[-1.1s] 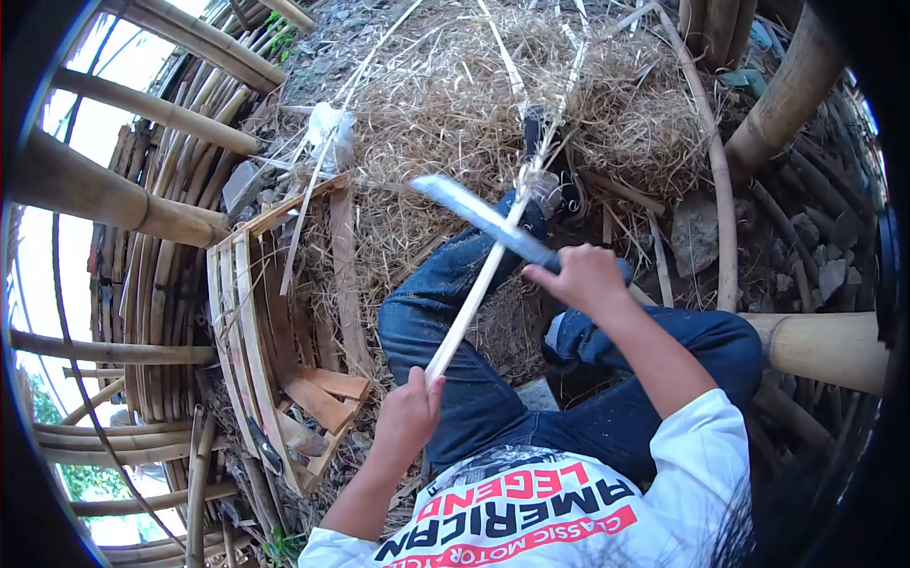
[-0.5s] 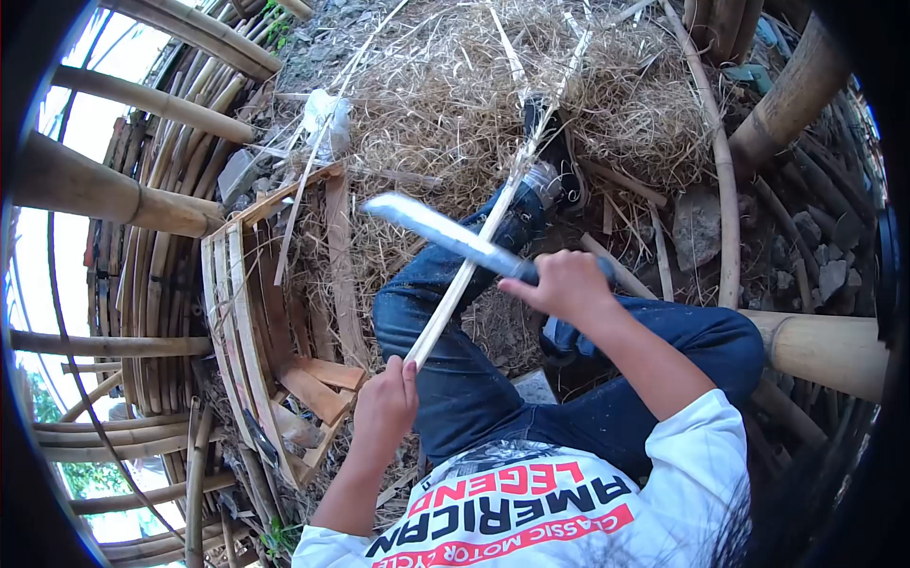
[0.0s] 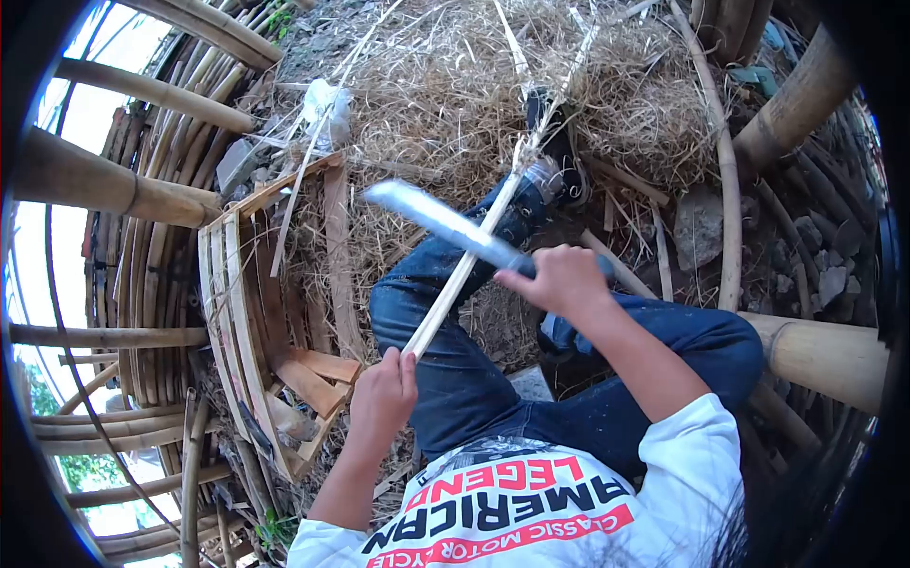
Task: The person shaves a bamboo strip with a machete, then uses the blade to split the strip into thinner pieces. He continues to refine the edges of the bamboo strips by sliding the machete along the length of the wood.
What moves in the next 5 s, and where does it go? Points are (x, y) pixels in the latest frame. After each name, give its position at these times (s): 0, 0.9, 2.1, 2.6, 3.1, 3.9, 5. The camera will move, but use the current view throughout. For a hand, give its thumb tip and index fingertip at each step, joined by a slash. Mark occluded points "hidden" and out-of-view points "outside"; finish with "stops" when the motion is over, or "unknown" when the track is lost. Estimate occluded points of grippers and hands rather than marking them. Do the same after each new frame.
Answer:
machete: (476, 240) (531, 191) (516, 190) (519, 185) (522, 182) (522, 191) (524, 183)
left hand: (409, 350)/(400, 367) (389, 350)/(385, 364) (426, 363)/(410, 378) (431, 366)/(411, 380) (430, 371)/(411, 382) (435, 354)/(418, 372) (380, 345)/(371, 365)
right hand: (500, 277)/(546, 271) (545, 225)/(590, 230) (570, 240)/(580, 234) (578, 230)/(587, 225) (580, 230)/(585, 225) (581, 235)/(587, 228) (585, 226)/(591, 217)

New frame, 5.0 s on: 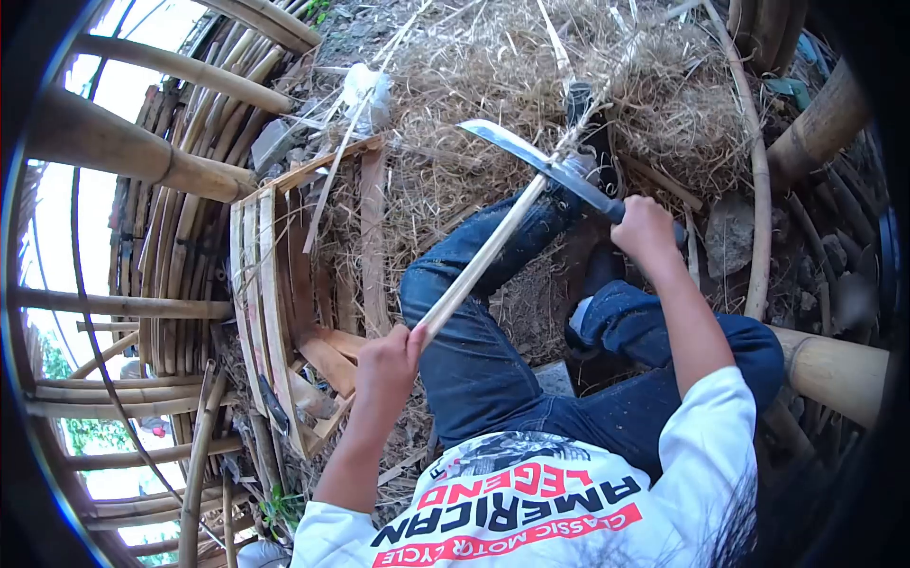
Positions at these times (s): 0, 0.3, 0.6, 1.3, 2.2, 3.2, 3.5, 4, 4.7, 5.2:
machete: (563, 176) (488, 218) (562, 172) (556, 157) (565, 156) (527, 183) (577, 156) (523, 186) (596, 153) (556, 168)
bamboo strip: (509, 224) (506, 214) (516, 224) (515, 213) (524, 211) (508, 202) (508, 210) (509, 210) (512, 220) (508, 221)
right hand: (621, 223)/(627, 214) (553, 267)/(560, 254) (610, 219)/(620, 213) (595, 207)/(625, 202) (611, 213)/(626, 203) (579, 243)/(585, 237) (625, 229)/(629, 228) (588, 254)/(592, 248) (629, 225)/(633, 224) (605, 240)/(610, 240)

